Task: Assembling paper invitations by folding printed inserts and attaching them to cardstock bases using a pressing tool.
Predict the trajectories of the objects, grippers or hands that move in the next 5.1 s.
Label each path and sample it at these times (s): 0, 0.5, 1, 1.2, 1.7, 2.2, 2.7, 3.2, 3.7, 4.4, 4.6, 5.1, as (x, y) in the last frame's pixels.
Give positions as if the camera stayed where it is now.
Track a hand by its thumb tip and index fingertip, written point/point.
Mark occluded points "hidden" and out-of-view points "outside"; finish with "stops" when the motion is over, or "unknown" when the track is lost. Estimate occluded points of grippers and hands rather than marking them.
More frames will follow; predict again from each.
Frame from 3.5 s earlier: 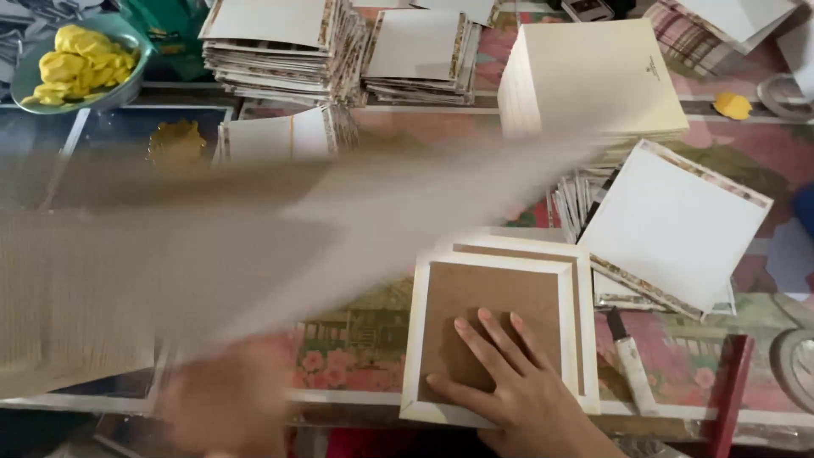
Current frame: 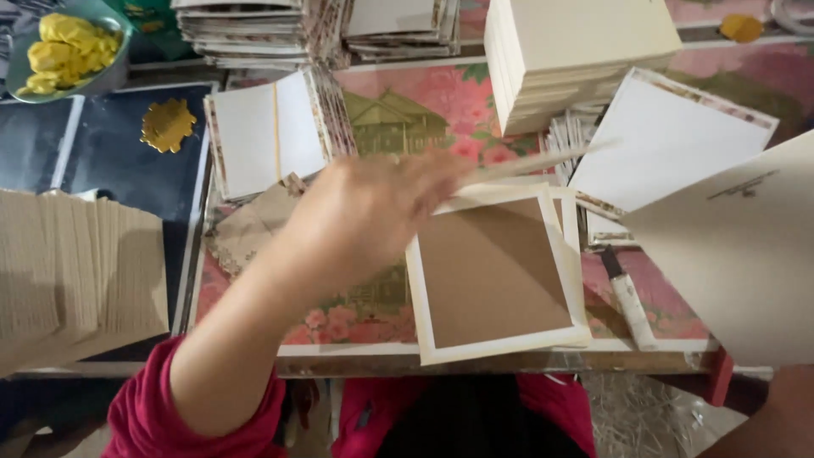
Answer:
cream cardstock base with brown inner panel: hidden hidden (581, 316) (464, 267) (464, 264) (493, 235) (493, 235) hidden hidden hidden hidden hidden
cream cardstock base with brown inner panel: (521, 165) (499, 266) (499, 266) hidden hidden hidden hidden hidden hidden hidden hidden hidden
floral gatefold invitation insert: (261, 229) (261, 229) (261, 229) (261, 229) (267, 264) (253, 350) (470, 246) (423, 260) (431, 260) (432, 263) (435, 263) (452, 253)
left hand: (440, 191)/(469, 160) (476, 360)/(492, 312) (466, 291)/(462, 236) (369, 268)/(357, 232) (237, 274)/(205, 262) (274, 369)/(314, 372) (403, 277)/(395, 236) (405, 312)/(398, 260) (405, 314)/(401, 260) stops

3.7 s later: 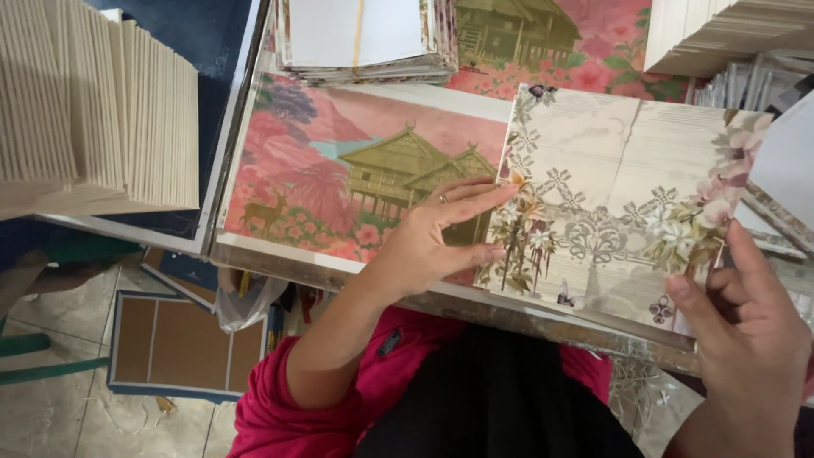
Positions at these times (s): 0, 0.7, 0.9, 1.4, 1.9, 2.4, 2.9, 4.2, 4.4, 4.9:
floral gatefold invitation insert: (623, 206) (621, 210) (621, 210) (595, 209) (584, 212) (577, 215) (581, 206) stops
right hand: (673, 282)/(737, 224) (668, 284)/(734, 228) (672, 283)/(735, 230) (682, 287)/(706, 230) (671, 290)/(687, 238) (665, 278)/(673, 232) (677, 281)/(682, 241) (678, 286)/(689, 258) (674, 285)/(694, 256) (674, 290)/(687, 259)

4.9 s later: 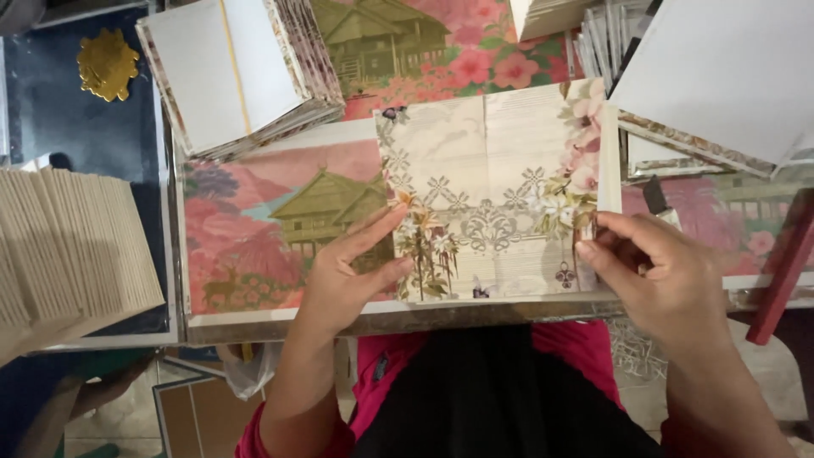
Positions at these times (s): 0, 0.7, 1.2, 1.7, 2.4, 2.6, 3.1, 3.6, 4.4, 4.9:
floral gatefold invitation insert: (490, 195) (496, 210) (490, 206) (480, 205) (498, 215) (493, 213) (452, 220) (450, 232) (438, 226) (483, 256)
long red pressing tool: (783, 274) (783, 274) (783, 274) (783, 274) (680, 241) (650, 155) (407, 129) (533, 296) (582, 347) (397, 322)
left hand: (409, 263)/(405, 212) (401, 272)/(385, 206) (397, 270)/(381, 203) (462, 260)/(512, 212) (531, 307)/(522, 221) (529, 308)/(514, 238) (472, 315)/(461, 305) (420, 331)/(380, 241) (393, 315)/(345, 256) (416, 310)/(392, 248)
right hand: (586, 254)/(593, 219) (589, 251)/(589, 210) (587, 252)/(586, 213) (695, 226)/(693, 203) (705, 284)/(683, 257) (586, 172)/(590, 180) (407, 158)/(379, 135) (553, 300)/(528, 296) (604, 306)/(597, 277) (423, 311)/(427, 249)

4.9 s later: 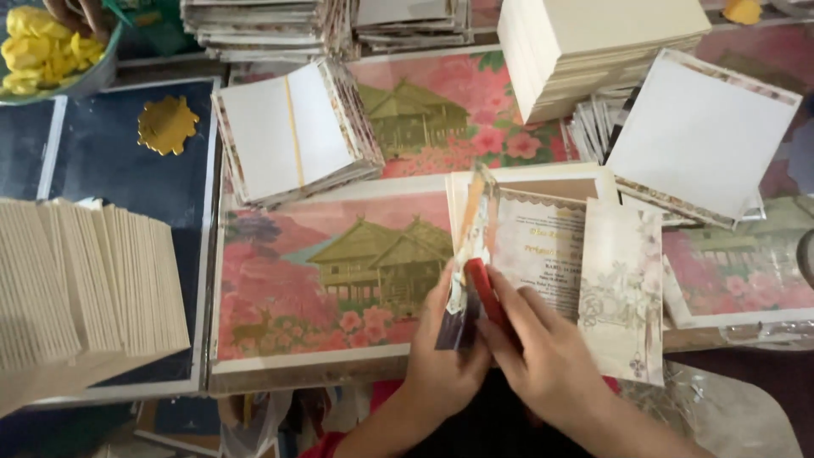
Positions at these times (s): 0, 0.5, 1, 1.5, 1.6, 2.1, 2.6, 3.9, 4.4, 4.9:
cream cardstock base with brown inner panel: hidden hidden hidden hidden hidden hidden (321, 270) (353, 266) stops
floral gatefold invitation insert: (541, 274) (529, 264) (528, 270) (524, 265) (533, 260) (542, 258) hidden hidden hidden hidden
white-backed folded insert with floral edges: (703, 137) (703, 137) (703, 137) (703, 137) (703, 137) (703, 137) (703, 137) (703, 137) (705, 120) (763, 261)
long red pressing tool: (499, 312) (638, 248) (576, 205) (732, 339) (708, 322) (652, 277) (750, 301) (794, 249) stops
white craft knife with black tip: (661, 267) (661, 267) (661, 267) (661, 267) (661, 267) (661, 267) hidden outside outside (761, 174)
left hand: (483, 323)/(459, 270) (441, 313)/(414, 280) (452, 324)/(435, 298) (455, 314)/(419, 271) (475, 313)/(440, 256) (551, 317)/(572, 274) (305, 316)/(325, 281) (432, 364)/(446, 362) unknown
right hand: (486, 327)/(490, 270) (618, 242)/(629, 216) (557, 243)/(562, 185) (716, 326)/(727, 292) (689, 336)/(711, 283) (610, 285)/(605, 257) (754, 233)/(730, 228) (807, 199)/(779, 235) (777, 125)/(800, 101) outside/(803, 211)

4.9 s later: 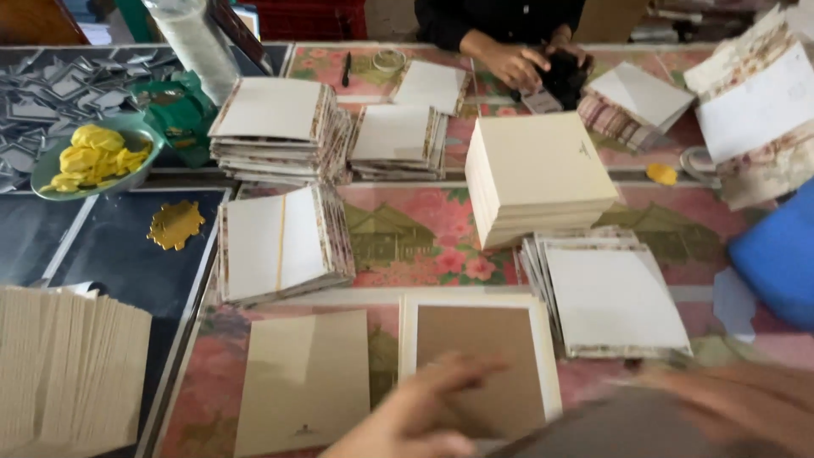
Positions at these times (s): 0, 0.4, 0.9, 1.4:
white-backed folded insert with floral edges: (623, 426) (518, 385) (522, 415) (500, 396)
white craft knife with black tip: (643, 337) (563, 377) (536, 375) hidden
left hand: (469, 446)/(498, 364) (486, 399)/(488, 353) (476, 418)/(451, 330) (441, 400)/(450, 340)
right hand: (712, 435)/(655, 383) (558, 394)/(541, 353) (543, 389)/(523, 342) outside

